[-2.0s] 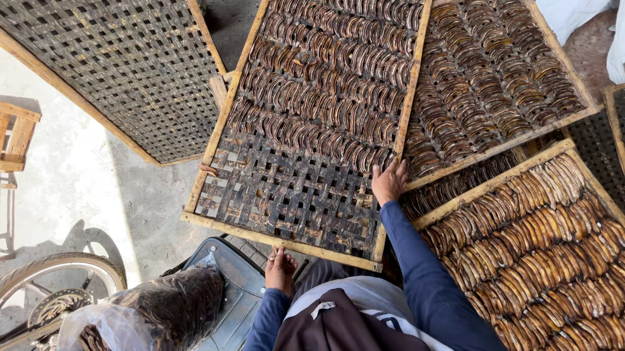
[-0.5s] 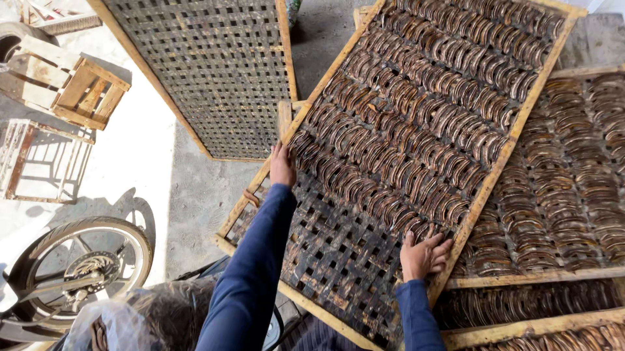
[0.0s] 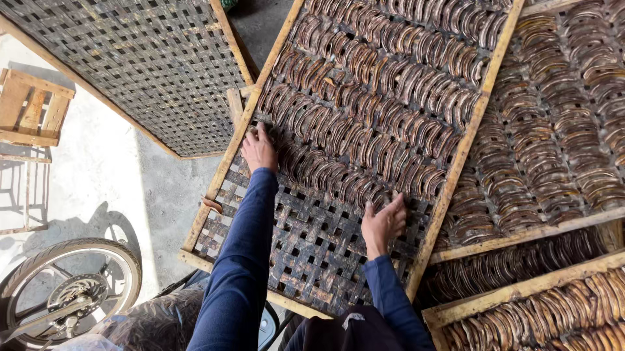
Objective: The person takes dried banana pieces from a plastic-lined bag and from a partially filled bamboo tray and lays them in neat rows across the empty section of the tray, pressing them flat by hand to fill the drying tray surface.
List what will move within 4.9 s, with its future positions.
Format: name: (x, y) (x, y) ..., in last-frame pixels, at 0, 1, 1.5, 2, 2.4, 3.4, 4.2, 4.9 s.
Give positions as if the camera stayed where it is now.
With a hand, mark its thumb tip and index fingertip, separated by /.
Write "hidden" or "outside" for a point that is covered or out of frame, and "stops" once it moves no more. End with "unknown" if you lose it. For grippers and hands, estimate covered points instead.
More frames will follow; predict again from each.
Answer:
bunch of dark dried banana pieces: (327, 175) (336, 180) (341, 171) (344, 172) (342, 176) (325, 234) outside outside
left hand: (260, 134)/(256, 112) (296, 153)/(282, 148) (330, 167)/(312, 144) (348, 173)/(325, 156) (349, 172)/(331, 165) (307, 248)/(316, 240) outside outside
right hand: (369, 201)/(412, 192) (359, 194)/(398, 188) (344, 177)/(383, 165) (341, 180)/(356, 165) (346, 173)/(350, 157) (316, 255)/(320, 239) outside outside

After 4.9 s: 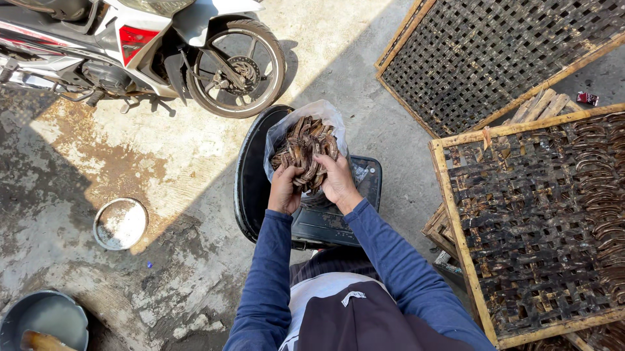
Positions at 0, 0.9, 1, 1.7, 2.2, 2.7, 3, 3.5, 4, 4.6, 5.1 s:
bunch of dark dried banana pieces: (310, 162) (311, 152) (317, 151) hidden hidden hidden hidden hidden hidden hidden hidden
bunch of thin brown dried banana pieces: (603, 200) (603, 200) (603, 200) (603, 200) (603, 200) (603, 200) (603, 200) (603, 200) (603, 200) (604, 212) (589, 201)
left hand: (300, 169)/(301, 158) (317, 153)/(311, 143) (327, 157)/(321, 143) (328, 175)/(316, 146) (329, 176)/(327, 145) (327, 163)/(336, 141) (338, 168)/(344, 143) (349, 148)/(344, 134) (511, 228)/(525, 190) (510, 245)/(511, 195) (507, 243)/(504, 195)
right hand: (318, 156)/(315, 144) (318, 141)/(316, 137) (330, 140)/(318, 136) (350, 157)/(358, 151) (340, 154)/(344, 152) (373, 185)/(383, 169) (458, 251)/(456, 244) (550, 296)/(549, 291) (606, 220)/(620, 213) (612, 126)/outside (593, 132)/(613, 118)

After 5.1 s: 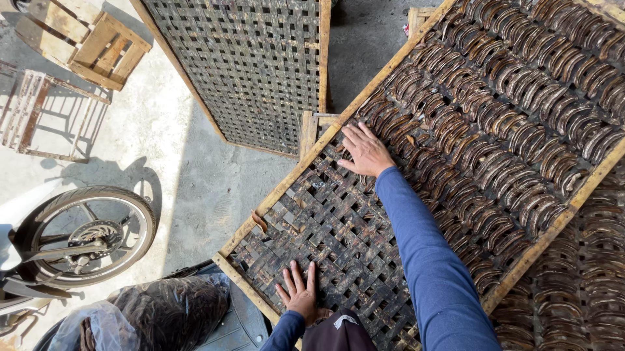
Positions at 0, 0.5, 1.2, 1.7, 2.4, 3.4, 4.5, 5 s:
bunch of thin brown dried banana pieces: (410, 190) (421, 207) (417, 211) (434, 234) (460, 264) (471, 292) (339, 275) (341, 273)
right hand: (334, 160)/(343, 134) (359, 180)/(366, 167) (394, 211)/(393, 196) (416, 245)/(423, 221) (458, 284)/(454, 246) (484, 310)/(477, 281) (319, 292)/(346, 258) (363, 138)/(368, 113)

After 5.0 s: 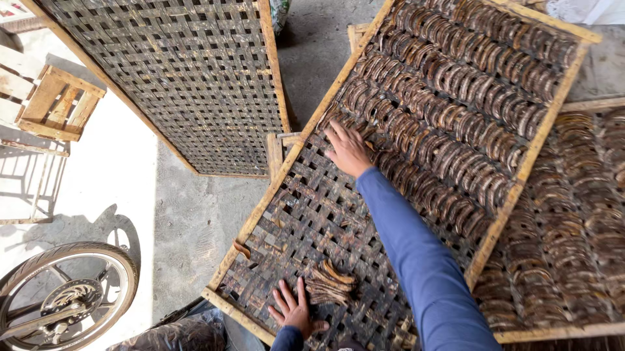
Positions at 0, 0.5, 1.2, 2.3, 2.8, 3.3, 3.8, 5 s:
bunch of golden-brown dried banana pieces: (403, 178) (399, 173) (409, 175) (439, 210) (457, 225) (469, 234) (470, 230) (295, 338)
left hand: (330, 329)/(297, 279) (309, 299)/(299, 279) (329, 328)/(298, 277) (331, 326)/(298, 277) (331, 326)/(298, 278) (331, 326)/(298, 278) (330, 327)/(298, 278) outside/(313, 341)
right hand: (325, 152)/(325, 127) (318, 144)/(329, 116) (374, 168)/(379, 156) (442, 221)/(437, 199) (469, 236)/(461, 214) (489, 244)/(474, 223) (479, 241)/(484, 233) outside/(305, 349)

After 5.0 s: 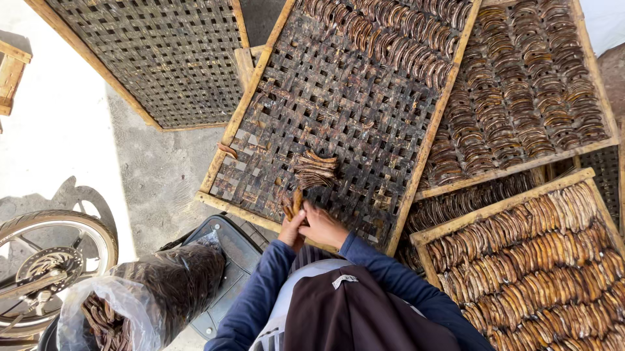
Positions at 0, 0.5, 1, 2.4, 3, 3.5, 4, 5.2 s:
bunch of thin brown dried banana pieces: (316, 170) (311, 170) (312, 186) outside outside outside outside outside
bunch of golden-brown dried banana pieces: (293, 206) (283, 228) (280, 231) outside outside outside outside outside
left hand: (304, 206)/(309, 200) (279, 221)/(294, 215) (275, 219)/(291, 215) outside outside outside outside outside
right hand: (298, 228)/(303, 206) (304, 195)/(316, 153) (311, 202)/(317, 182) outside outside outside outside outside

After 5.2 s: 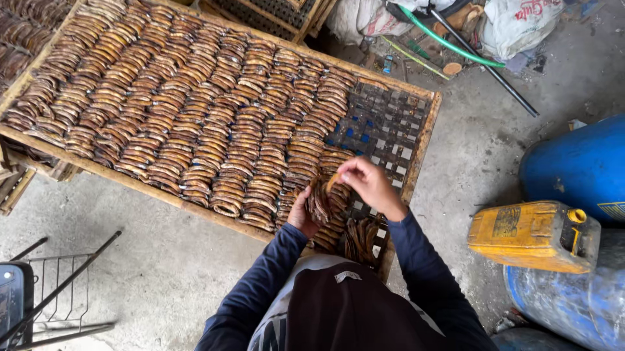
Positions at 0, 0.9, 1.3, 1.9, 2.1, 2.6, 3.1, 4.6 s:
bunch of golden-brown dried banana pieces: (319, 202) (292, 210) (297, 202) (302, 197) (298, 202) (305, 198) (296, 203) (301, 206)
single golden dried banana piece: (333, 180) (336, 145) stops
single tan dried banana piece: hidden hidden hidden hidden (288, 191) (302, 165) (364, 143) (331, 135)
left hand: (307, 188)/(325, 190) (277, 196)/(292, 194) (278, 192)/(297, 188) (289, 189)/(303, 188) (274, 186)/(304, 189) (279, 187)/(305, 190) (269, 192)/(289, 199) (276, 186)/(312, 190)
right hand: (344, 176)/(342, 172) (347, 142)/(342, 141) (303, 182)/(305, 174) (307, 179)/(300, 168) (301, 209)/(293, 192) (321, 161)/(315, 157) (364, 129)/(359, 131) (298, 205)/(295, 184)

